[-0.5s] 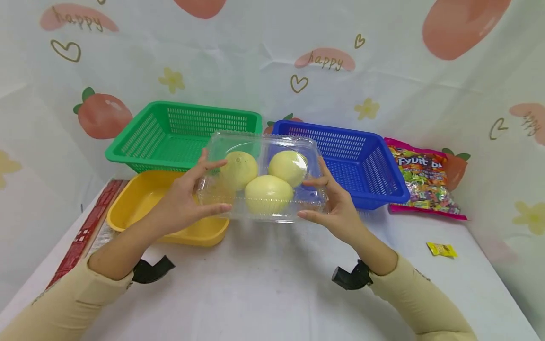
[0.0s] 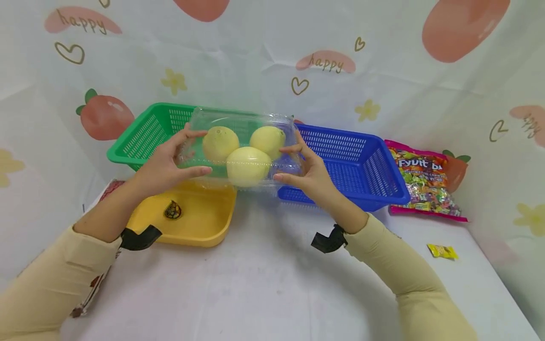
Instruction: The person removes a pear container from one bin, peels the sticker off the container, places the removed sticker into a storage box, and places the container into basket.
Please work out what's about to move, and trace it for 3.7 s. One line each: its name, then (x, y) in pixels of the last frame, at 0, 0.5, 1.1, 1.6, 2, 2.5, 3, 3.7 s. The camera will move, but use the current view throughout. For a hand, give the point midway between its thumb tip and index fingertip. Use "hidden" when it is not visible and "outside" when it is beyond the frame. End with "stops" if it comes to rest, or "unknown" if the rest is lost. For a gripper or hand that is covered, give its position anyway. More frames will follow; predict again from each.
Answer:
clear plastic container of pears: (242, 150) (226, 127) (214, 113) (204, 121) (204, 128) (207, 137) (208, 143) hidden
left hand: (204, 151) (190, 118) (179, 97) (172, 98) (173, 102) (175, 114) (175, 120) unknown
right hand: (276, 164) (260, 129) (244, 105) (233, 110) (231, 117) (235, 124) (233, 129) unknown

